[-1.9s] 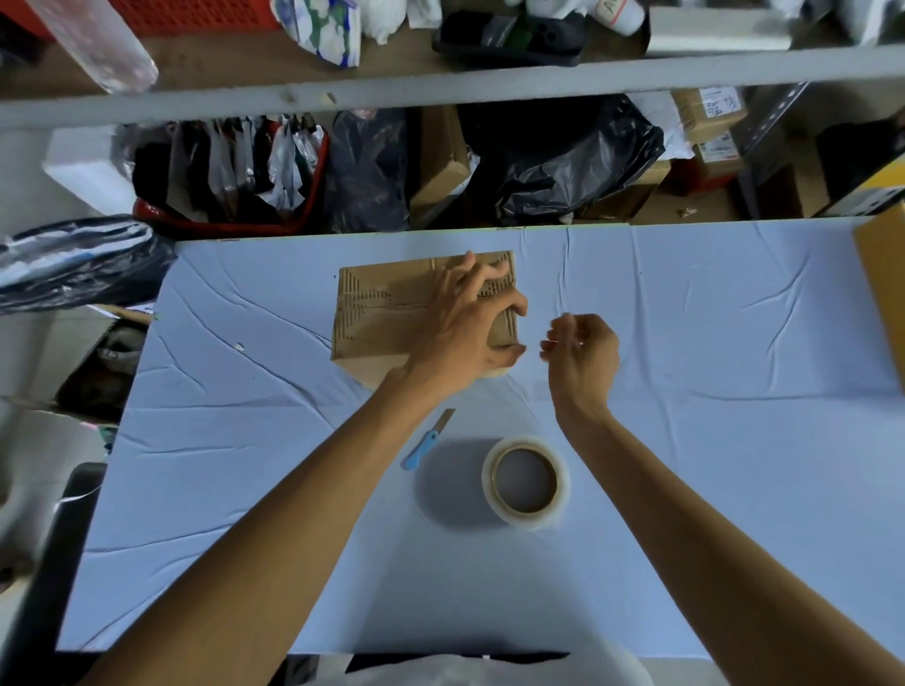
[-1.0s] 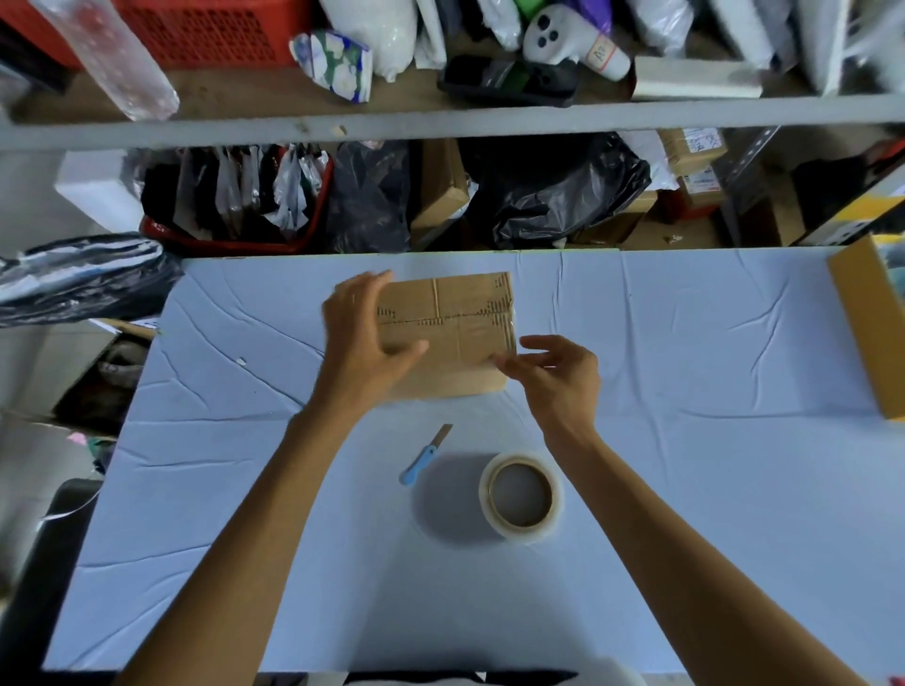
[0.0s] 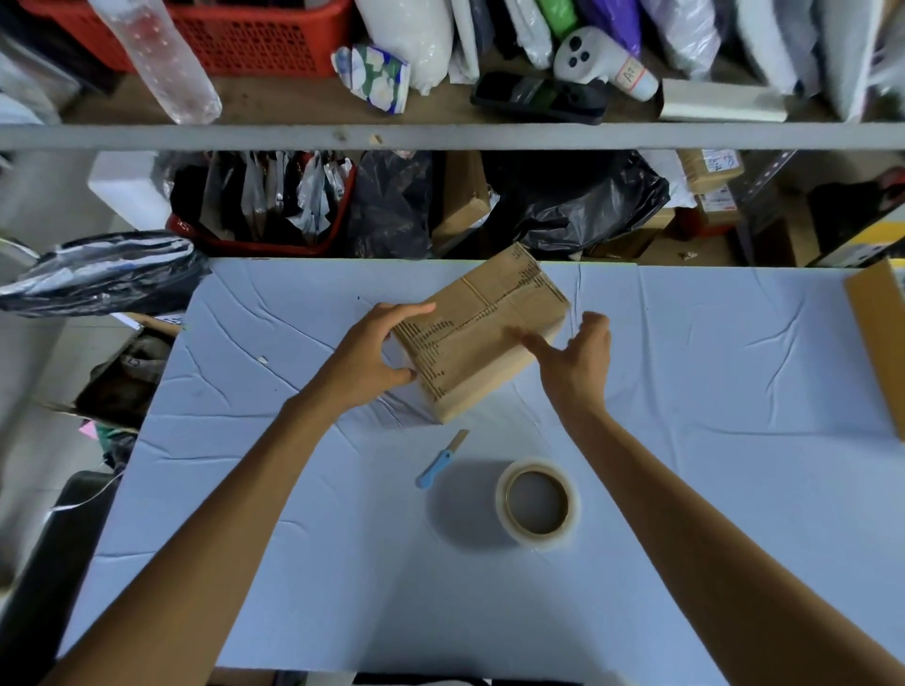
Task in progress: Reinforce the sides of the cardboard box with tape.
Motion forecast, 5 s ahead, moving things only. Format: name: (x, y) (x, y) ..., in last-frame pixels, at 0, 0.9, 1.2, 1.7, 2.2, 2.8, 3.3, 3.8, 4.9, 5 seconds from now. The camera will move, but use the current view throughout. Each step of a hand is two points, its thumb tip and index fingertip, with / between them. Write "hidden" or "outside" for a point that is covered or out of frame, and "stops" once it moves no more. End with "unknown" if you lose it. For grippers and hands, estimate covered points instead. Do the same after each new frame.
brown cardboard box: (479, 331) (470, 343) (458, 341) (438, 353) (430, 358) stops
roll of clear tape: (537, 504) (537, 504) (537, 504) (537, 504) (537, 504) (537, 505) (600, 375) (608, 310) (621, 392) (618, 420)
left hand: (418, 374)/(433, 306) (445, 368)/(471, 300) (451, 388)/(500, 295) (482, 403)/(467, 299) (479, 405)/(459, 312) (484, 405)/(480, 291) (525, 315)/(542, 272) (574, 280)/(572, 264) (532, 289)/(519, 258) (539, 300)/(529, 270)
right hand: (520, 325)/(573, 316) (499, 378)/(509, 310) (510, 372)/(545, 351) (509, 377)/(507, 374) (509, 370)/(515, 349) (590, 556)/(552, 522) (616, 429)/(615, 411) (617, 359)/(611, 312) (592, 355)/(610, 383) (585, 364)/(613, 388)

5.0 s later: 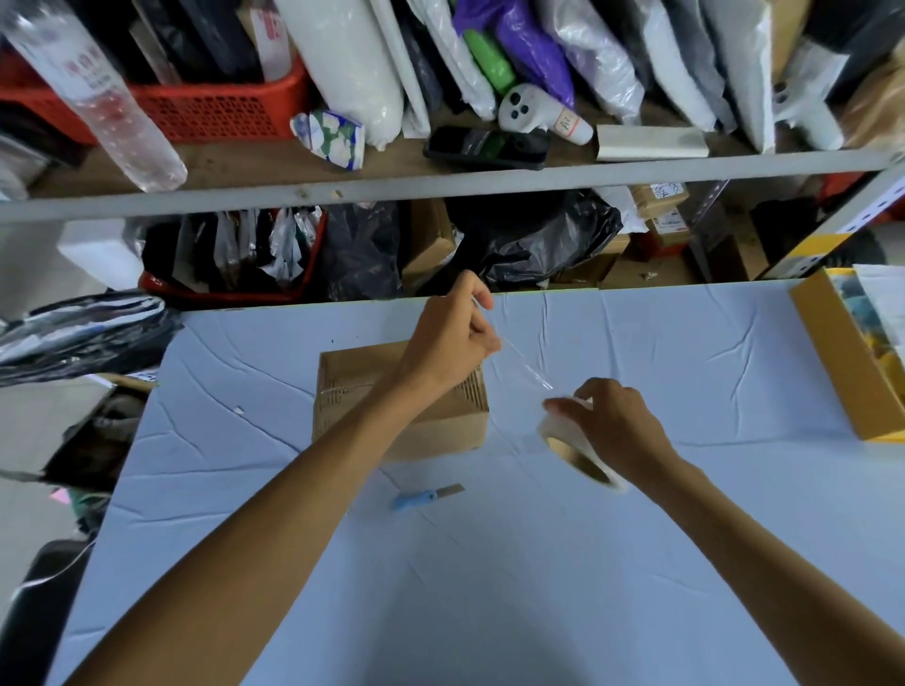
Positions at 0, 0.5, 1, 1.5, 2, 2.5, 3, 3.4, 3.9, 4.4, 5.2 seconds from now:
brown cardboard box: (400, 402) (400, 402) (400, 402) (400, 402) (400, 402) (413, 399) (409, 396) (408, 393) (413, 397) (412, 402) (412, 416)
roll of clear tape: (583, 446) (572, 473) (558, 480) (531, 490) (521, 497) (524, 493) (526, 488) (524, 488) (536, 498) (539, 502) (532, 509)
left hand: (499, 336)/(486, 308) (487, 322)/(479, 299) (473, 312)/(469, 276) (471, 306)/(472, 275) (475, 322)/(480, 292) (480, 337)/(486, 278) (490, 334)/(487, 334) (497, 336)/(497, 336) (506, 343)/(510, 352) (504, 349)/(501, 344) (499, 397)/(506, 392)
right hand: (548, 393)/(578, 414) (546, 438)/(589, 450) (526, 428)/(561, 453) (506, 420)/(514, 448) (496, 431)/(511, 461) (494, 432)/(513, 461) (494, 429)/(513, 451) (493, 429)/(516, 450) (507, 435)/(532, 459) (513, 439)/(530, 464) (503, 449)/(525, 470)

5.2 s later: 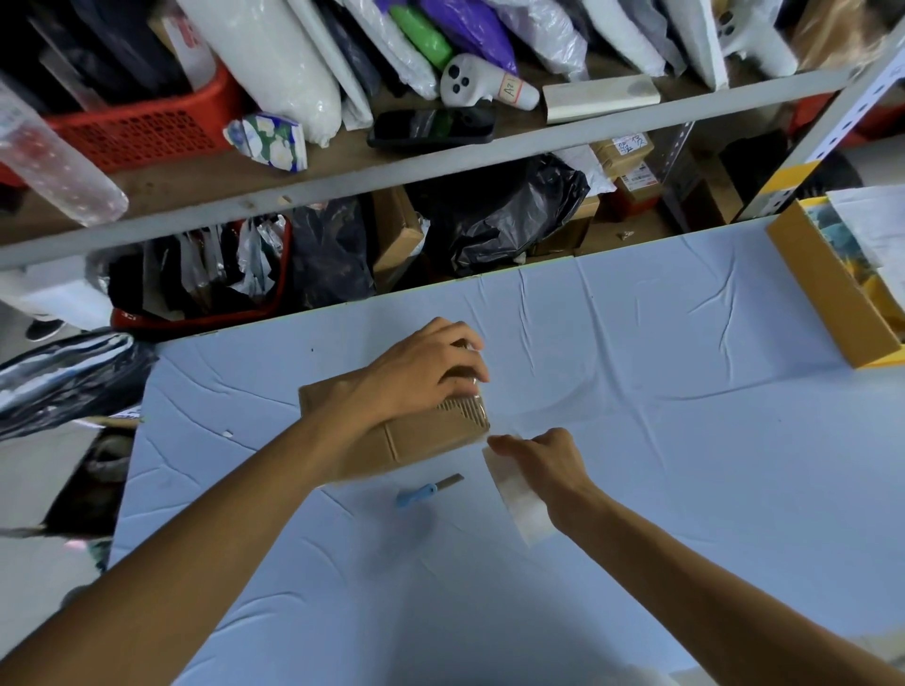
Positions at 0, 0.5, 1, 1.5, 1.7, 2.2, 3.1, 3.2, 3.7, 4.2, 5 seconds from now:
brown cardboard box: (394, 414) (391, 401) (373, 379) (381, 383) (375, 381) (380, 383) (375, 378) stops
roll of clear tape: (525, 489) (522, 477) (496, 418) (540, 464) (521, 437) (551, 491) (544, 495) (544, 493) (545, 483) (543, 484) (572, 475)
small blue-handled knife: (428, 489) (428, 489) (428, 489) (428, 489) (428, 489) (428, 489) (436, 494) (446, 484) (445, 395) (454, 389) (452, 401)
left hand: (478, 382)/(485, 376) (472, 418)/(485, 384) (450, 366)/(456, 338) (472, 357)/(466, 346) (462, 350)/(457, 339) (469, 354)/(469, 353) (450, 485)/(438, 490) (459, 482)/(444, 487) (467, 387)/(452, 397) (467, 381)/(454, 392) (461, 392)/(452, 409)
right hand: (491, 433)/(517, 451) (489, 422)/(527, 446) (479, 385)/(496, 386) (500, 413)/(534, 427) (498, 424)/(511, 404) (510, 445)/(518, 446) (507, 444)/(514, 444) (508, 444)/(514, 445) (503, 437)/(510, 434) (499, 435)/(506, 432) (525, 431)/(533, 435)

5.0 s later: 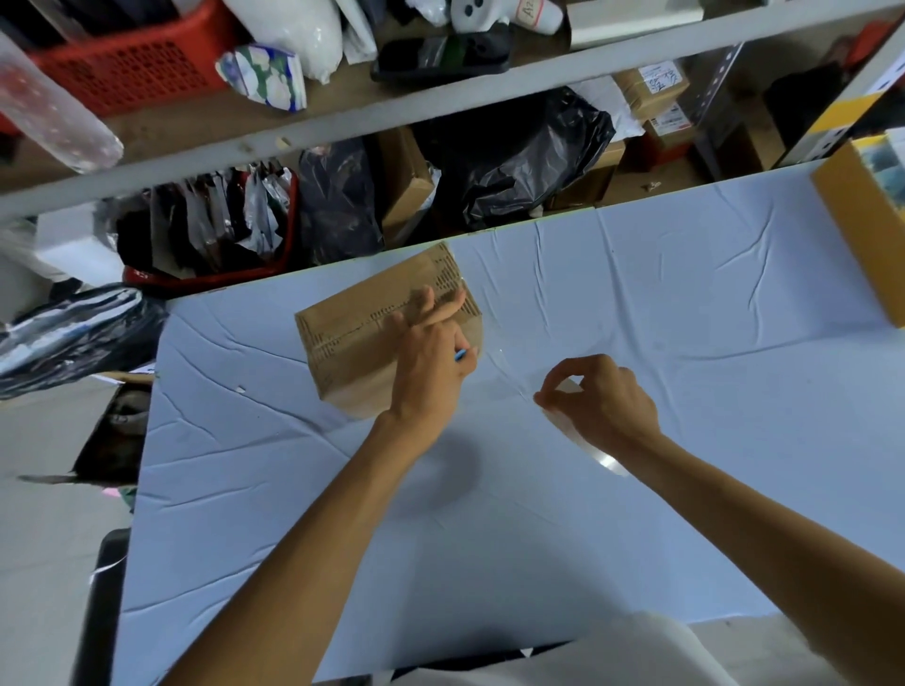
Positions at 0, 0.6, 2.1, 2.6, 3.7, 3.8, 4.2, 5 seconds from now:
roll of clear tape: (585, 431) (595, 450) (583, 420) (579, 438) stops
small blue-handled knife: (461, 355) (456, 346) (460, 376) (454, 442) (443, 456) stops
left hand: (471, 347)/(462, 364) (468, 343)/(459, 351) (480, 367)/(460, 373) (475, 436)/(451, 438) (468, 318)/(468, 293) (471, 319)/(469, 295) (473, 323)/(464, 267) (476, 334)/(445, 266)
right hand: (538, 388)/(546, 391) (550, 423)/(561, 421) (532, 431)/(547, 369) (530, 450)/(547, 391) (489, 327)/(496, 303) (495, 330)/(498, 305) (505, 314)/(517, 300) (455, 306)/(462, 326)

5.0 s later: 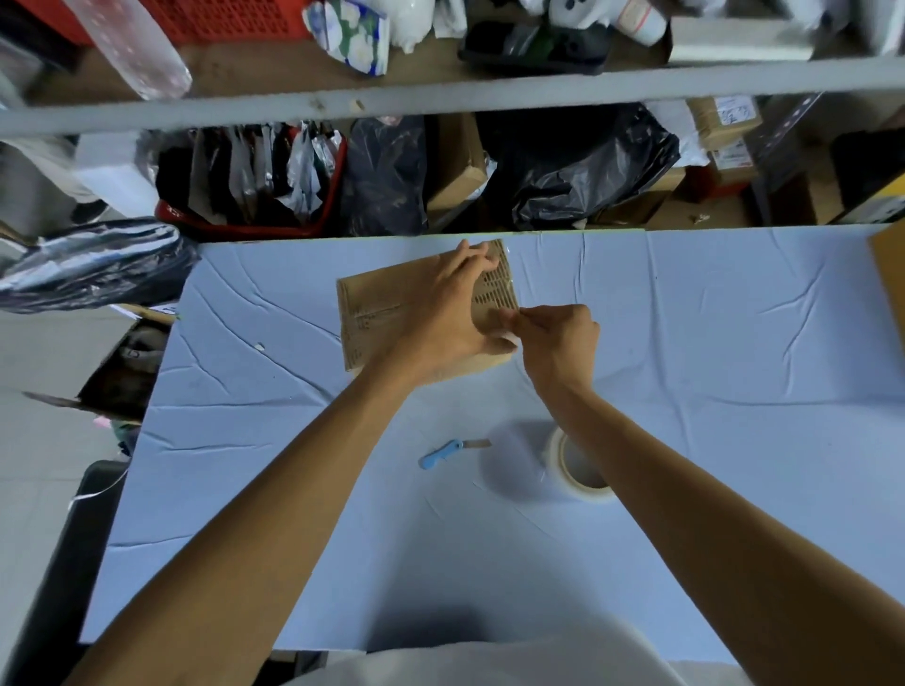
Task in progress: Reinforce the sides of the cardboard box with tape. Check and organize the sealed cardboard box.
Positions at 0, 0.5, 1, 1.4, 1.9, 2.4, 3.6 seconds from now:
brown cardboard box: (427, 313) (450, 323) (475, 349) (473, 357) (470, 308) (470, 301) (475, 337)
left hand: (518, 339)/(498, 265) (395, 321)/(360, 292) (426, 394)/(385, 342) (381, 334)/(379, 366) (398, 369)/(375, 343) (396, 362)/(357, 309) (419, 394)/(396, 356)
right hand: (503, 307)/(506, 328) (512, 331)/(521, 305) (536, 384)/(564, 325) (554, 355)/(563, 360) (552, 351)/(565, 339) (539, 357)/(559, 307) (530, 386)/(559, 354)

